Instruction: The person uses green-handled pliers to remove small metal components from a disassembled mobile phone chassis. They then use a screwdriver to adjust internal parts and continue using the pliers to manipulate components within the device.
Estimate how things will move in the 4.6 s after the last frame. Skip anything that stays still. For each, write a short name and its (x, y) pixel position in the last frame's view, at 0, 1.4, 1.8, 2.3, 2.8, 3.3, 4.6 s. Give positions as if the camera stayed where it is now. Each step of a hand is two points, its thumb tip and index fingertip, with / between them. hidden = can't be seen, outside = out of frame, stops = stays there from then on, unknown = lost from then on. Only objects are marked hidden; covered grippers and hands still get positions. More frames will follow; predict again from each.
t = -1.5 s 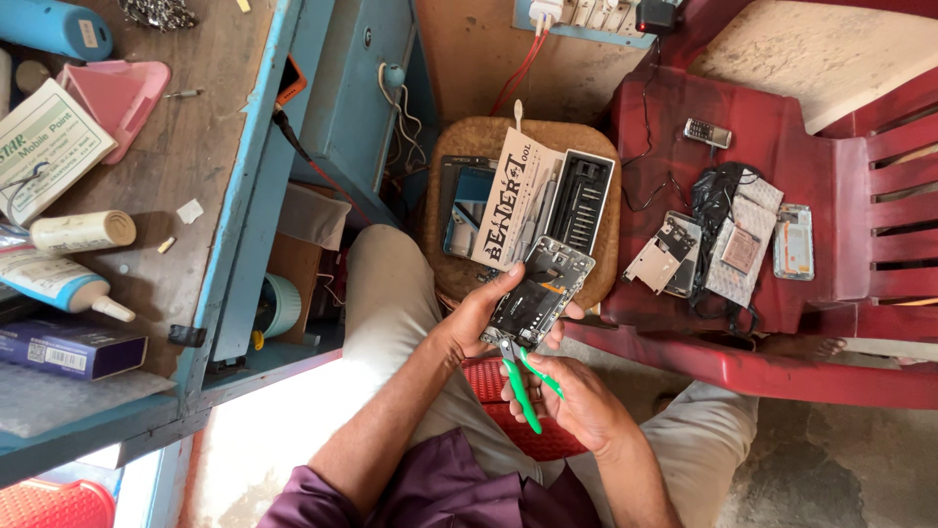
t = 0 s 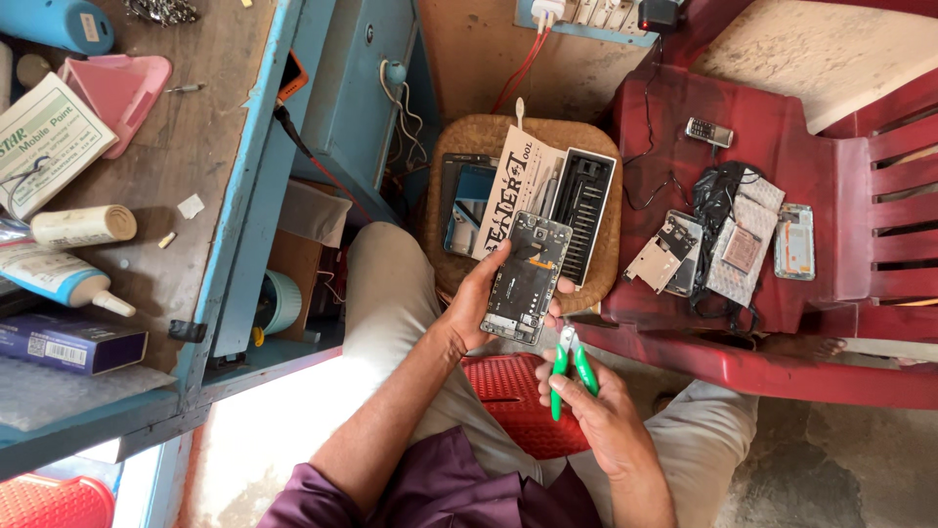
disassembled phone chassis: (528, 277) (524, 272) (522, 269) (523, 271) (523, 273) (520, 272) (546, 316)
green-handled pliers: (569, 364) (568, 355) (567, 356) (567, 356) (565, 356) (566, 356) (639, 309)
left hand: (503, 241)/(560, 262) (496, 237)/(557, 267) (494, 236)/(555, 266) (493, 238)/(554, 264) (494, 237)/(557, 269) (493, 238)/(555, 275) (529, 270)/(574, 314)
right hand: (557, 379)/(547, 357) (558, 375)/(548, 340) (560, 375)/(547, 341) (559, 374)/(546, 340) (557, 374)/(543, 340) (558, 373)/(545, 340) (610, 319)/(625, 291)

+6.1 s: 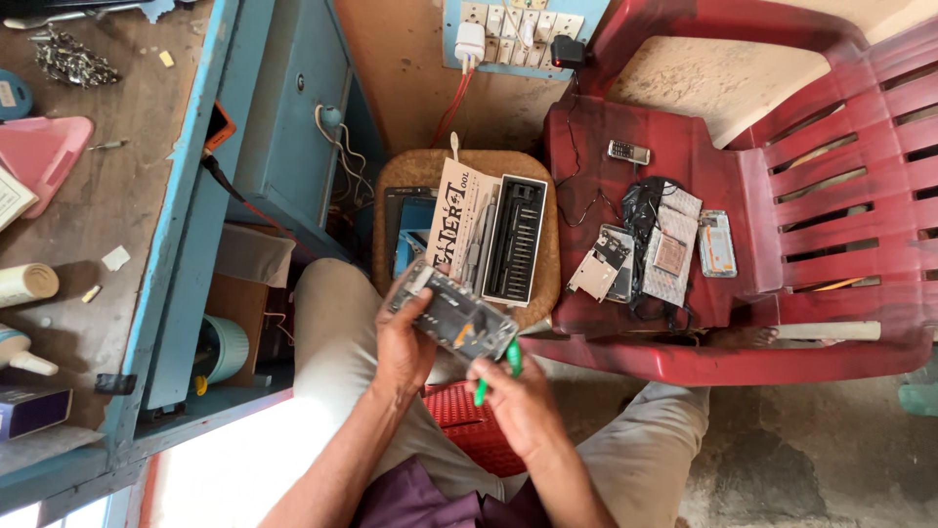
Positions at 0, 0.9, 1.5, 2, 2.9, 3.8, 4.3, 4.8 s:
disassembled phone chassis: (451, 312) (469, 329) (479, 329) stops
green-handled pliers: (498, 367) (559, 365) (563, 358) (543, 356) (513, 355) (565, 342) stops
left hand: (427, 292)/(427, 261) (420, 269)/(474, 262) (441, 266)/(495, 264) (443, 269)/(498, 267) (439, 267)/(502, 268) (446, 270)/(503, 269) stops
right hand: (480, 363)/(484, 350) (581, 357)/(540, 339) (547, 370)/(549, 345) (510, 376)/(541, 331) (536, 339)/(498, 340) (588, 336)/(552, 329) stops

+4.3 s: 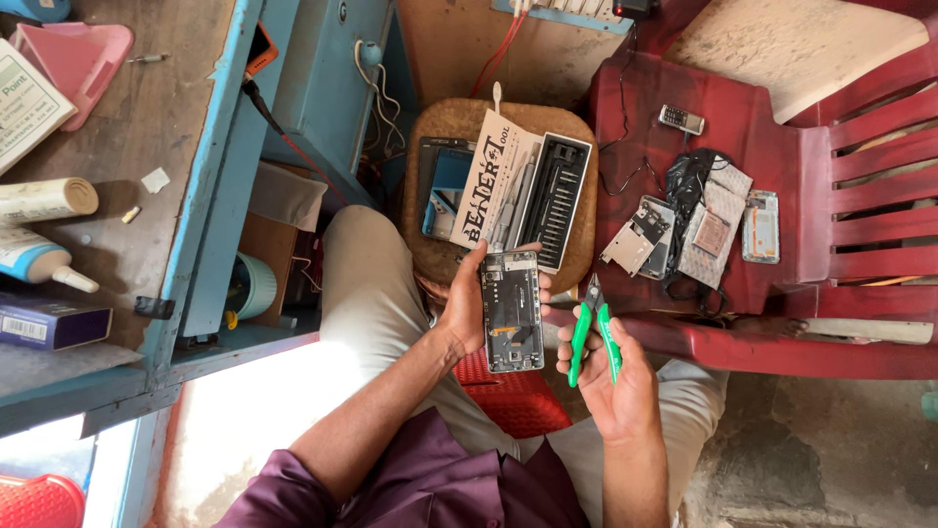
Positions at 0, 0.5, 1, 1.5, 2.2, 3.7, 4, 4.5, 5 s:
green-handled pliers: (594, 326) (591, 327) (590, 328) (591, 328) (593, 328) (555, 336) (552, 330) (550, 338) (525, 335)
left hand: (480, 239)/(539, 245) (482, 240)/(541, 245) (482, 240)/(540, 244) (481, 239)/(540, 244) (481, 240)/(541, 245) (510, 255)/(544, 249) (504, 247)/(547, 254) (510, 258)/(549, 256) (505, 265)/(546, 254)
right hand: (618, 322)/(581, 311) (616, 324)/(578, 313) (616, 325)/(576, 314) (616, 326)/(577, 315) (618, 326)/(579, 317) (579, 325)/(542, 322) (573, 322)/(543, 320) (572, 324)/(533, 322) (548, 323)/(511, 317)

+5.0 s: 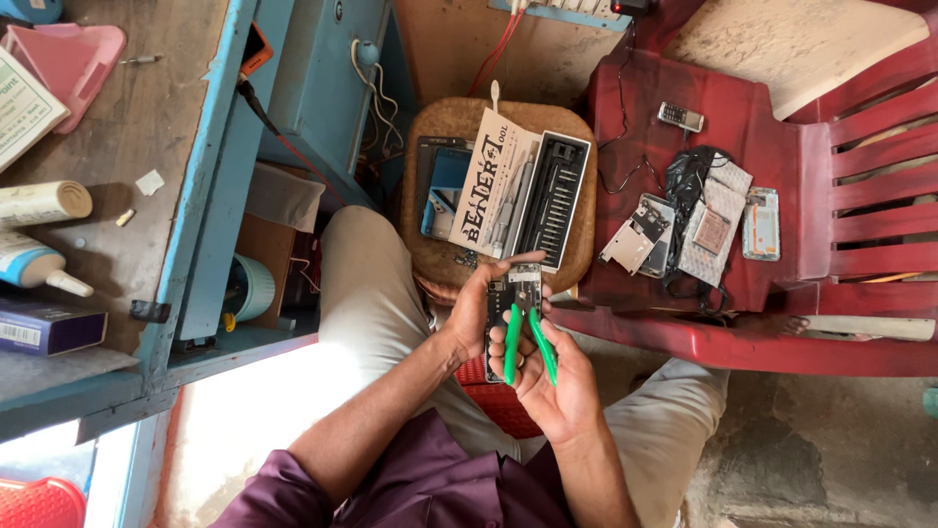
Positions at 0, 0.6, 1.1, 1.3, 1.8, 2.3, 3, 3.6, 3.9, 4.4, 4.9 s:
disassembled phone chassis: (509, 308) (508, 307) (502, 313) (477, 294) (469, 301) (484, 320) (484, 336) (485, 319) (430, 279) (442, 286) (445, 290)
green-handled pliers: (525, 334) (523, 333) (586, 283) (548, 248) (507, 198) (518, 203) stops
left hand: (504, 265)/(545, 254) (502, 267)/(543, 254) (485, 253)/(524, 243) (450, 238)/(490, 221) (439, 231)/(486, 224) (462, 236)/(503, 254) (478, 245)/(510, 268) (472, 241)/(513, 255) (383, 204)/(439, 204) (405, 211)/(457, 213) (419, 212)/(473, 226)
right hand: (547, 323)/(511, 316) (547, 322)/(507, 315) (609, 282)/(577, 272) (552, 251)/(547, 250) (501, 206)/(523, 184) (487, 274)/(479, 250) (494, 290)/(498, 265) (522, 284)/(529, 255) (546, 270)/(547, 258) (487, 265)/(477, 252) (493, 213)/(489, 206)

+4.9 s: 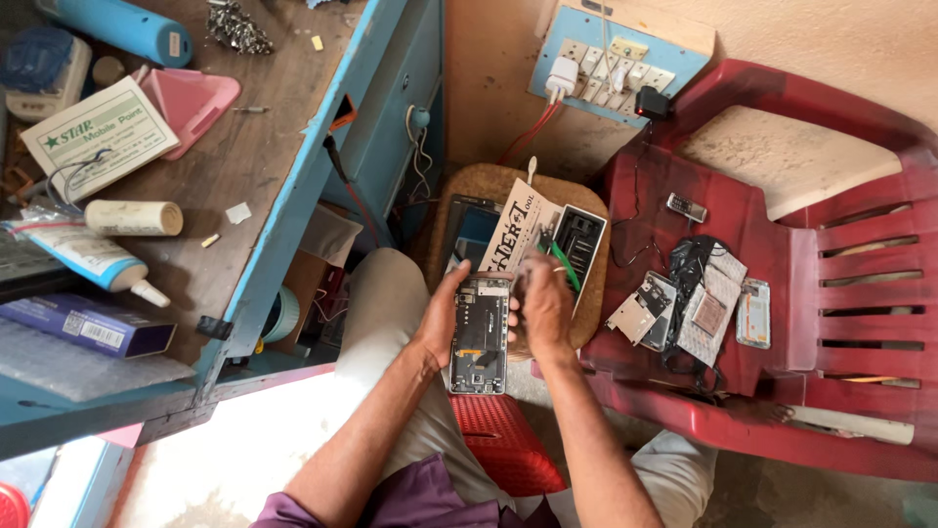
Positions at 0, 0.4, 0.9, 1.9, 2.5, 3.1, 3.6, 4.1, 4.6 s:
disassembled phone chassis: (479, 336) (481, 338) (486, 340) (510, 355) (508, 353) (514, 352) (504, 364) (463, 351) (450, 371)
thin metal screwdriver tool: (536, 249) (606, 259) (563, 499) (549, 371) (526, 345) (532, 343) (529, 361) (550, 347) (539, 333)
left hand: (464, 260)/(512, 279) (467, 264)/(511, 278) (474, 270)/(517, 281) (494, 289)/(535, 289) (485, 289)/(525, 285) (491, 289)/(519, 289) (507, 324)/(512, 301) (487, 317)/(500, 298) (469, 338)/(484, 313)
right hand: (529, 267)/(525, 260) (655, 260)/(652, 261) (595, 451)/(584, 445) (567, 402)/(565, 381) (543, 389)/(546, 361) (549, 376)/(551, 371) (546, 402)/(544, 400) (564, 381)/(561, 369) (582, 350)/(560, 329)

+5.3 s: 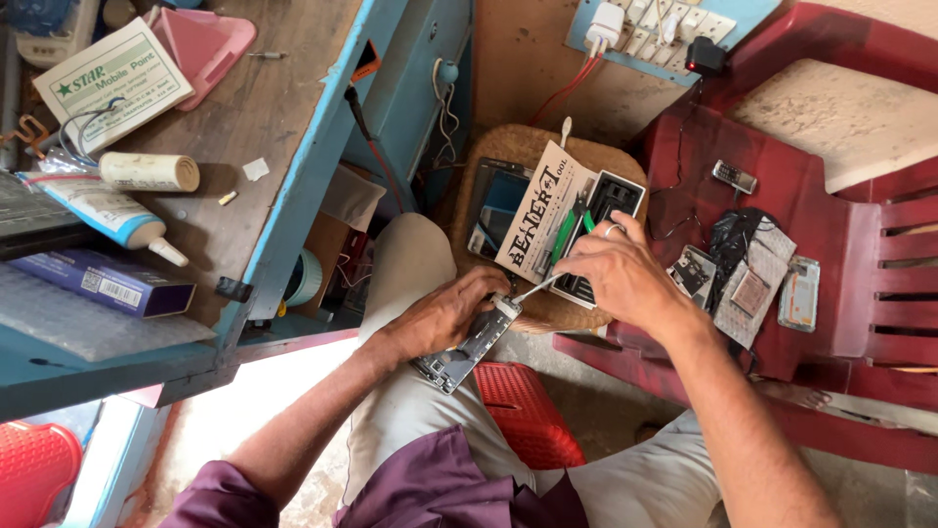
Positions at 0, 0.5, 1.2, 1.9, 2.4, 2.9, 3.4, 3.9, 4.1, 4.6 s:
disassembled phone chassis: (467, 345) (470, 344) (469, 346) (466, 351) (467, 351) (453, 308) (464, 285) (467, 285) (477, 281) (471, 287)
thin metal screwdriver tool: (545, 285) (539, 290) (540, 295) (541, 305) (541, 308) (530, 314) (536, 294) (542, 291) (550, 290) (538, 300)
left hand: (490, 319)/(506, 294) (494, 317)/(507, 292) (494, 321)/(510, 297) (485, 323)/(511, 302) (487, 323)/(511, 296) (475, 343)/(465, 263) (482, 320)/(493, 255) (484, 317)/(496, 265) (488, 315)/(505, 264) (478, 325)/(492, 277)
right hand: (596, 272)/(561, 273) (548, 284)/(553, 285) (531, 298)/(560, 288) (532, 309)/(554, 306) (532, 308)/(559, 307) (512, 313)/(538, 314) (520, 293)/(539, 290) (525, 291)/(546, 292) (531, 286)/(548, 286) (516, 295)/(538, 302)

